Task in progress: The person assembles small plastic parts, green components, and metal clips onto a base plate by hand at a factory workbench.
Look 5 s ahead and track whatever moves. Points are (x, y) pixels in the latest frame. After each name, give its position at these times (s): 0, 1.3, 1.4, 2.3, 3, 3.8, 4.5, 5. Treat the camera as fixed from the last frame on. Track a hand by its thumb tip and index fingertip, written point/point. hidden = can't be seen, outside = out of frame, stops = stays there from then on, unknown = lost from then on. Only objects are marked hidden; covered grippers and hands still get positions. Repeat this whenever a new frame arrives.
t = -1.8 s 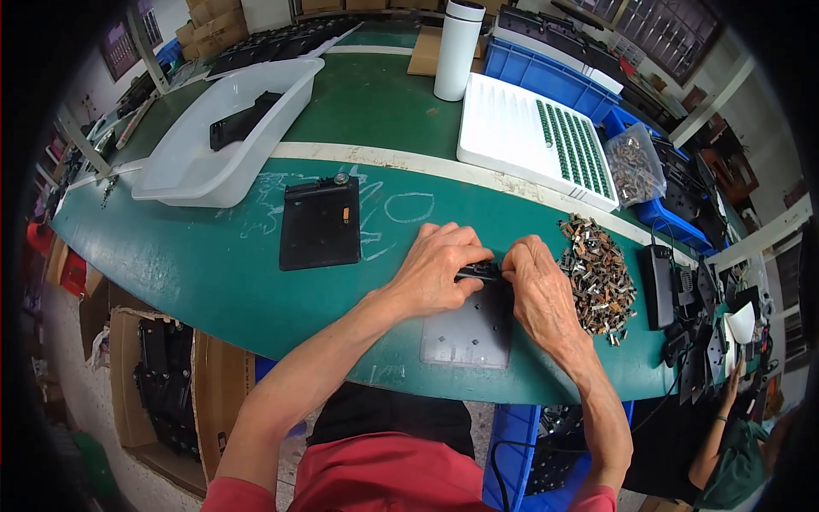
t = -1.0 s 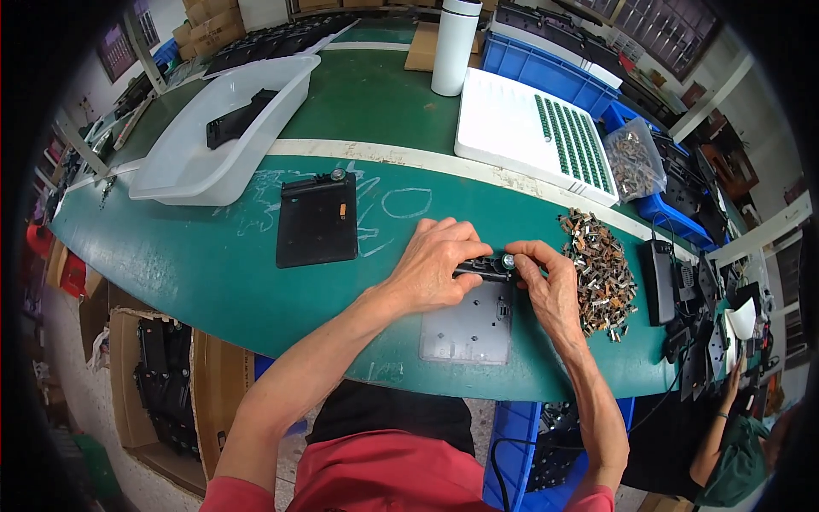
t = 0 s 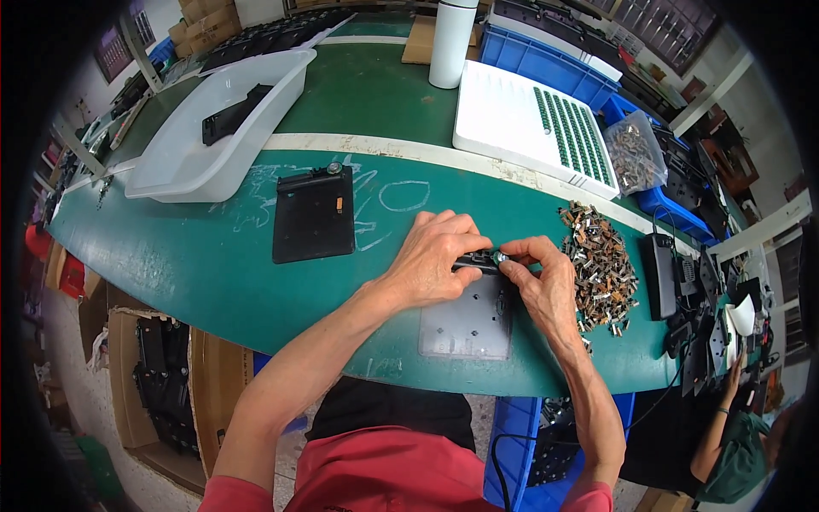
small copper metal clip: hidden hidden hidden hidden (536, 263) (517, 289) (524, 298) (517, 302)
right hand: (506, 267)/(507, 250) (510, 264)/(504, 245) (508, 266)/(505, 250) (564, 214)/(560, 201) (542, 263)/(532, 254) (516, 302)/(517, 283) (530, 305)/(533, 296) (528, 306)/(525, 295)

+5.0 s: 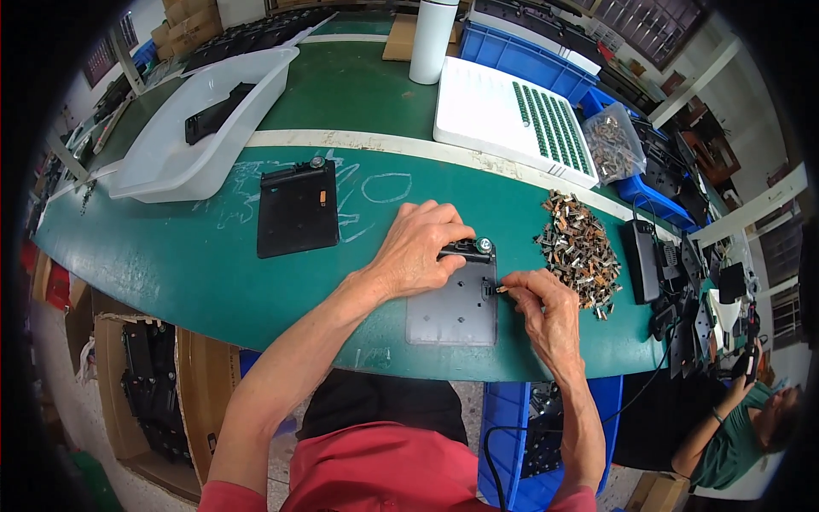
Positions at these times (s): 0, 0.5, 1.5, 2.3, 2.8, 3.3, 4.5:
right hand: (513, 293)/(509, 282) (494, 299)/(495, 279) (490, 296)/(493, 278) (498, 299)/(495, 281) (496, 298)/(493, 281) (496, 298)/(495, 287) (513, 290)/(516, 272)

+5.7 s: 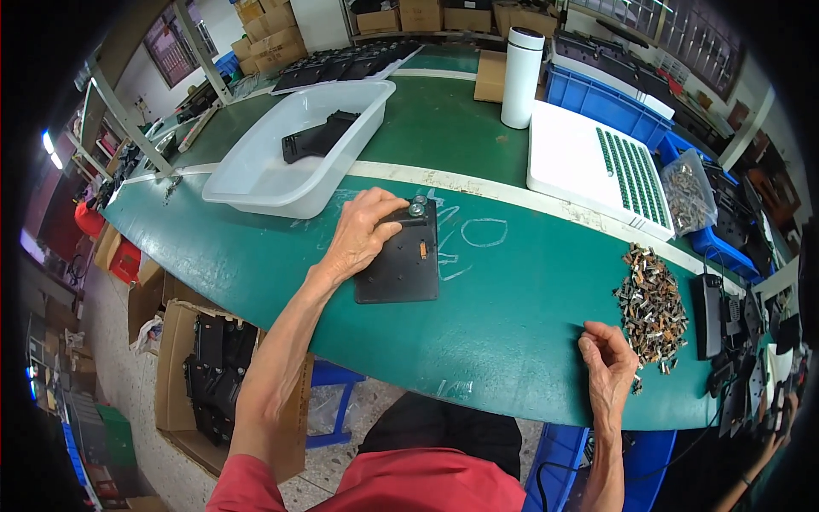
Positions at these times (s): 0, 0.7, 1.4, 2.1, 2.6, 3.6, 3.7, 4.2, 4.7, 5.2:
black plastic base plate: (324, 134) (324, 134) (323, 151) (313, 157) (312, 157) (473, 198) (497, 222) (565, 323) (583, 315) (565, 316)
left hand: (396, 229)/(403, 207) (310, 129)/(309, 110) (318, 189)/(312, 163) (331, 186)/(313, 179) (321, 185)/(305, 171) (391, 210)/(510, 195) (420, 237)/(531, 225) (520, 295)/(559, 269) (556, 271)/(570, 265) (551, 297)/(556, 253)
right hand: (583, 342)/(586, 328) (585, 350)/(587, 339) (584, 346)/(589, 336) (585, 345)/(587, 335) (583, 348)/(584, 338) (579, 334)/(587, 306) (579, 329)/(589, 296) (603, 323)/(609, 291) (568, 346)/(598, 304) (540, 361)/(547, 331)

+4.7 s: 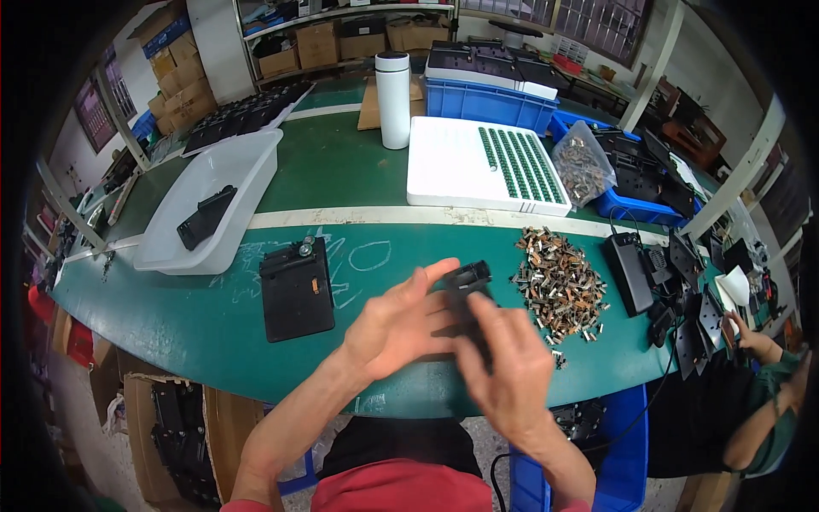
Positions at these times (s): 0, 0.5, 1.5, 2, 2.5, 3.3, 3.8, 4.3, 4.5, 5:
black plastic base plate: (472, 311) (467, 315) (460, 336) stops
small round green component: hidden hidden hidden (500, 161) (486, 276) (477, 286) stops
left hand: (423, 278)/(454, 267) (451, 301)/(446, 258) (449, 308)/(459, 285) stops
right hand: (465, 343)/(479, 298) (451, 362)/(450, 334) (500, 168)/(495, 166) (503, 166)/(496, 159) (494, 277)/(490, 268) (492, 288)/(485, 275) (492, 294)/(488, 278) (490, 293)/(479, 280) stops

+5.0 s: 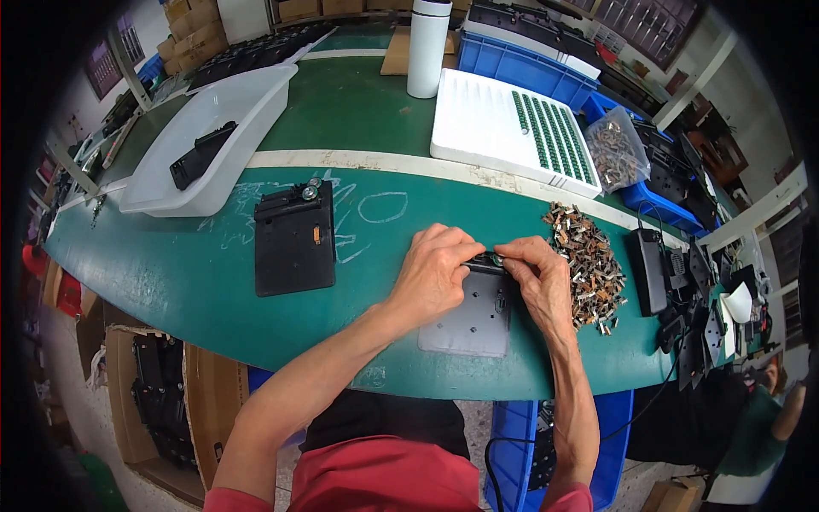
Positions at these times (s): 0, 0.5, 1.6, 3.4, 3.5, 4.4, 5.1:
small copper metal clip: hidden hidden hidden (522, 302) (517, 303) (504, 303) (505, 301)
right hand: (508, 261)/(500, 248) (519, 261)/(514, 242) (554, 304)/(555, 283) (528, 298)/(523, 286) (522, 303)/(520, 289) (507, 314)/(503, 297) (507, 312)/(507, 292)

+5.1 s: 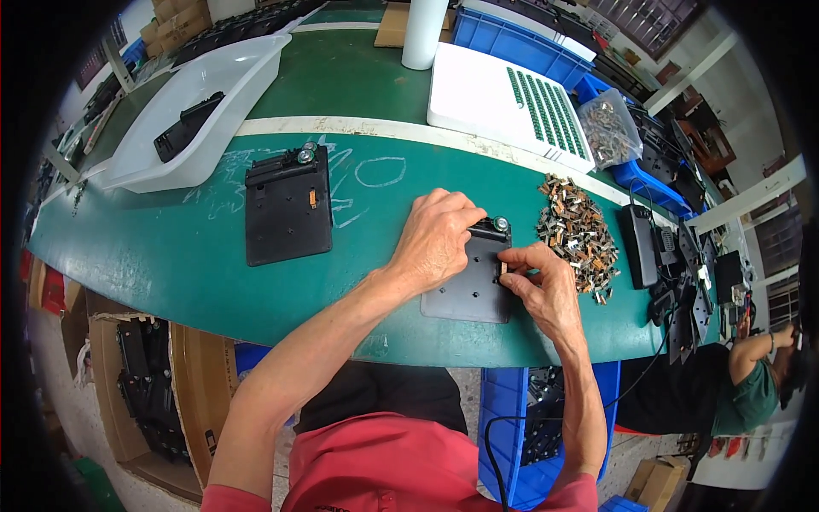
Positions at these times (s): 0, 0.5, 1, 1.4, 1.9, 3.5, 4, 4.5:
right hand: (505, 280)/(505, 260) (502, 277)/(509, 263) (509, 275)/(512, 270) (505, 270)/(515, 280) (508, 275)/(511, 249) (508, 271)/(510, 261) stops

